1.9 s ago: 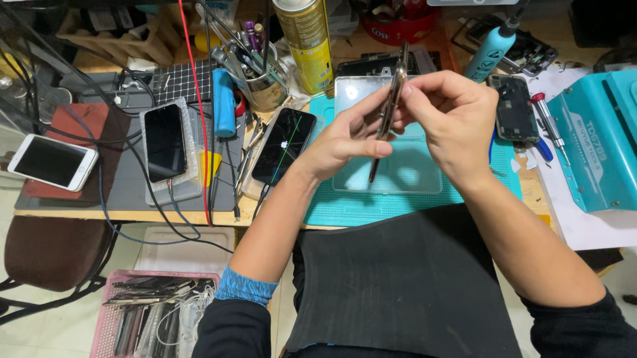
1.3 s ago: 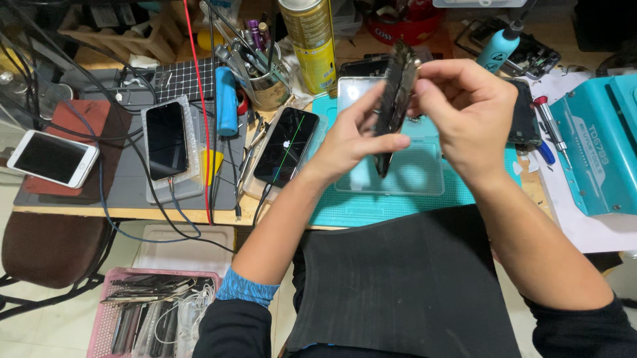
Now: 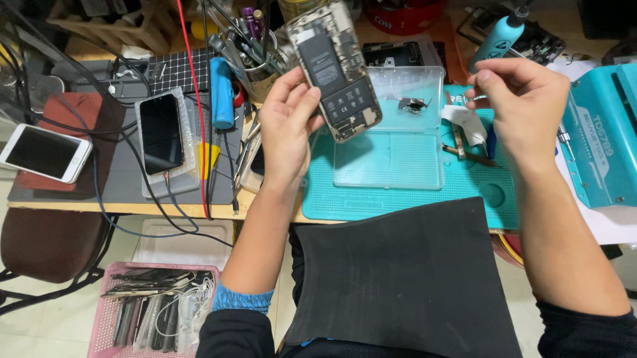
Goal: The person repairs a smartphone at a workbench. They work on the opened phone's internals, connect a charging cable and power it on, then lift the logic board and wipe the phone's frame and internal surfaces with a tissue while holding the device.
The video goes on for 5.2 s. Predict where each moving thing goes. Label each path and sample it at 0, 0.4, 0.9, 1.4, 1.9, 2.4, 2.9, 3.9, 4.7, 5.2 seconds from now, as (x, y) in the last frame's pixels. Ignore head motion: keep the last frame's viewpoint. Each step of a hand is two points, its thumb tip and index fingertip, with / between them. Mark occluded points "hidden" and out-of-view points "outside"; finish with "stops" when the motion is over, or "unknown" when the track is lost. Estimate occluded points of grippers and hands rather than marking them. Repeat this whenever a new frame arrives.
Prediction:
opened rose-gold smartphone: (334, 73) (344, 83) (378, 93) (391, 97) (370, 94) (367, 106) (362, 107) (406, 122) (373, 110) (320, 109)
left hand: (315, 91)/(312, 68) (333, 107)/(326, 84) (370, 109)/(371, 93) (358, 106)/(367, 97) (357, 104)/(348, 89) (343, 86)/(345, 98) (321, 86)/(374, 80) (375, 87)/(435, 99) (339, 83)/(394, 91) (279, 79)/(338, 82)
right hand: (480, 75)/(476, 68) (417, 117)/(423, 75) (412, 114)/(418, 68) (427, 91)/(427, 88) (397, 129)/(395, 102) (389, 142)/(380, 115) (381, 142)/(372, 117) (447, 80)/(451, 74) (446, 69)/(450, 71) (402, 88)/(398, 80)

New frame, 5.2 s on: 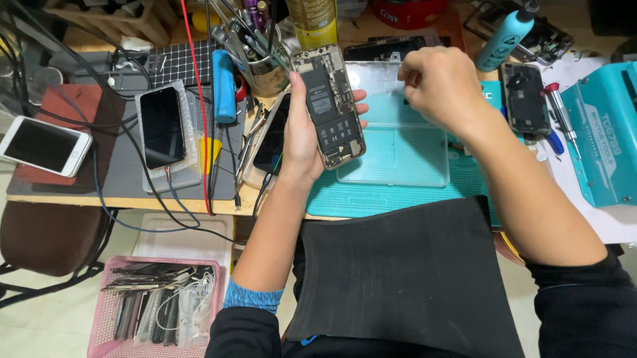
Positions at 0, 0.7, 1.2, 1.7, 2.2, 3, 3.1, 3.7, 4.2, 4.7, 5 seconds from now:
opened rose-gold smartphone: (328, 106) (366, 104) (412, 104) (382, 108) (376, 114) (369, 109) (373, 110) (387, 104) (390, 109) (385, 113) (385, 113)
white tissue: (473, 116) (473, 116) (487, 97) (410, 42) (406, 47) (422, 115) (443, 83) (388, 161) (385, 162) (379, 167) (381, 167)
left hand: (288, 76)/(347, 79) (333, 64)/(388, 75) (375, 61)/(445, 77) (344, 73)/(406, 78) (339, 79)/(392, 80) (372, 98)/(383, 93) (375, 101)/(382, 91) (387, 110)/(387, 85) (389, 116)/(388, 91) (383, 119)/(383, 96) (383, 118)/(383, 95)
right hand: (410, 86)/(406, 78) (474, 82)/(458, 68) (490, 106)/(505, 107) (410, 74)/(399, 47) (405, 90)/(398, 65) (419, 72)/(447, 89) (422, 81)/(431, 72) (400, 106)/(400, 91) (399, 109)/(401, 93) (391, 109)/(395, 93) (391, 106)/(394, 93)

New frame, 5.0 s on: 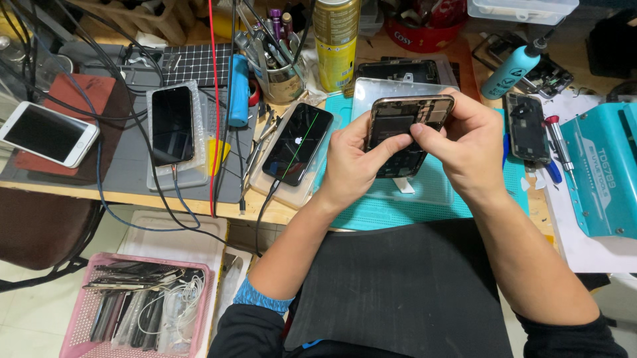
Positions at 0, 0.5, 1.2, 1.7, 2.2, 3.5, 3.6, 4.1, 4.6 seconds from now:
opened rose-gold smartphone: (408, 134) (400, 138) (403, 141) (400, 139) (400, 139) (363, 98) (357, 94) (342, 91) (350, 93)
white tissue: (404, 185) hidden hidden hidden hidden (380, 148) (374, 151) (420, 134) (390, 161)
left hand: (406, 139)/(407, 117) (404, 134)/(405, 116) (407, 132)/(409, 117) (406, 130)/(408, 116) (405, 124)/(406, 116) (308, 72)/(371, 55) (306, 75)/(367, 55) (281, 79)/(347, 45) (289, 92)/(352, 49)
right hand: (414, 128)/(418, 116) (417, 120)/(416, 112) (415, 118)/(411, 111) (414, 112)/(409, 108) (420, 103)/(424, 117) (386, 165)/(381, 151) (385, 168)/(373, 153) (422, 148)/(417, 135) (394, 176)/(388, 161)

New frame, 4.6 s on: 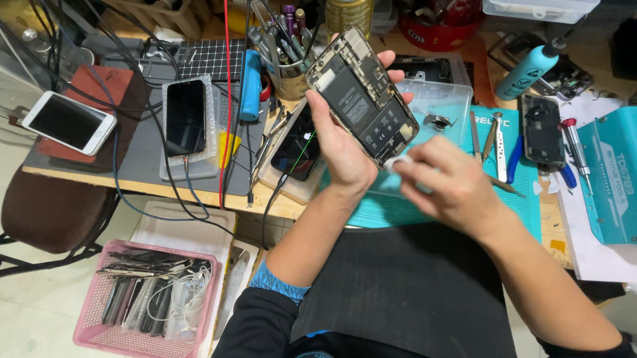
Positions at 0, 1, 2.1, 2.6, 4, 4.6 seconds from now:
opened rose-gold smartphone: (362, 97) (381, 114) (394, 141) (392, 127) (390, 122) (400, 125)
white tissue: (398, 163) (409, 141) (416, 99) (381, 122) (436, 114) (416, 124)
left hand: (304, 94)/(366, 54) (330, 85)/(401, 66) (357, 106)/(412, 111) (350, 99)/(412, 93) (344, 84)/(414, 76) (357, 98)/(423, 89)
right hand: (401, 177)/(396, 163) (419, 156)/(406, 141) (430, 130)/(421, 101) (393, 142)/(380, 112) (443, 158)/(419, 139) (399, 154)/(392, 139)

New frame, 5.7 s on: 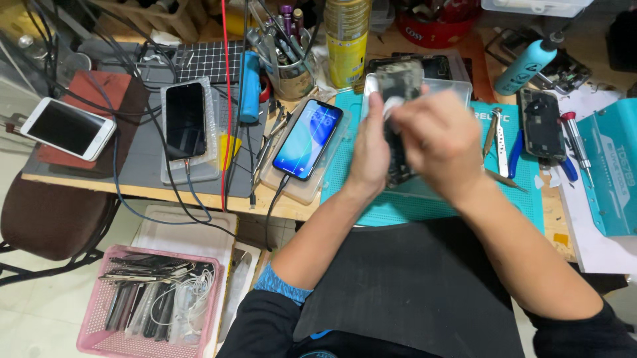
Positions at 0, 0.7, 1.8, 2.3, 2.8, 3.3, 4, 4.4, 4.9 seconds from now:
opened rose-gold smartphone: (398, 121) (398, 121) (399, 158) (405, 142) (395, 109) (401, 104) (386, 110) (411, 121) (420, 116)
white tissue: (393, 106) (397, 104) (431, 115) (455, 93) (423, 126) (423, 130) (406, 129) (425, 120) (449, 115)
left hand: (371, 97)/(415, 98) (372, 95)/(409, 93) (383, 115)/(431, 133) (378, 92)/(422, 115) (384, 82)/(377, 77) (413, 94)/(401, 82) (359, 104)/(404, 88) (412, 130)/(411, 87) (441, 140)/(411, 74)
right hand: (401, 117)/(399, 110) (402, 112)/(400, 105) (435, 108)/(423, 100) (459, 87)/(449, 79) (432, 118)/(429, 113) (432, 125)/(433, 114) (408, 136)/(407, 124) (431, 114)/(428, 101) (451, 108)/(450, 97)

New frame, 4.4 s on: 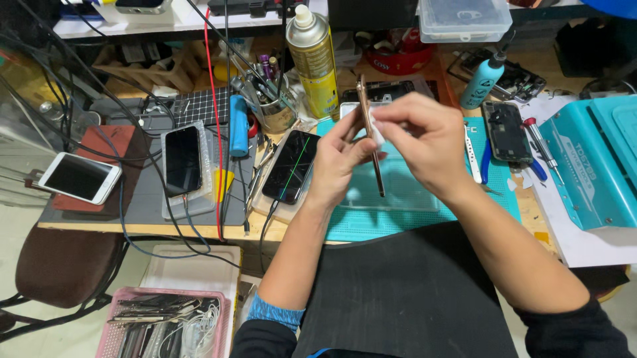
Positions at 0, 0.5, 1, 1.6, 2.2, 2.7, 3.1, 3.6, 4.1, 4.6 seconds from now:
opened rose-gold smartphone: (371, 134) (378, 129) (381, 138) (344, 121) (355, 135) (384, 138) (387, 144) (384, 137) (369, 145) (374, 147)
white tissue: (377, 132) (399, 126) (389, 114) (373, 180) (388, 150) (398, 131) (406, 110) (404, 127) (417, 133) (396, 122)
left hand: (369, 142)/(370, 106) (397, 148)/(366, 96) (395, 150)/(375, 104) (316, 117)/(355, 93) (341, 157)/(371, 100) (385, 185)/(364, 97) (391, 185)/(352, 88) (392, 179)/(355, 88) (376, 147)/(365, 104) (396, 154)/(376, 106)
right hand: (381, 126)/(377, 116) (399, 120)/(397, 111) (394, 110)/(397, 104) (377, 178)/(373, 168) (389, 141)/(388, 131) (396, 117)/(395, 103) (414, 109)/(416, 95) (417, 129)/(413, 127) (433, 121)/(432, 108) (398, 115)/(400, 105)

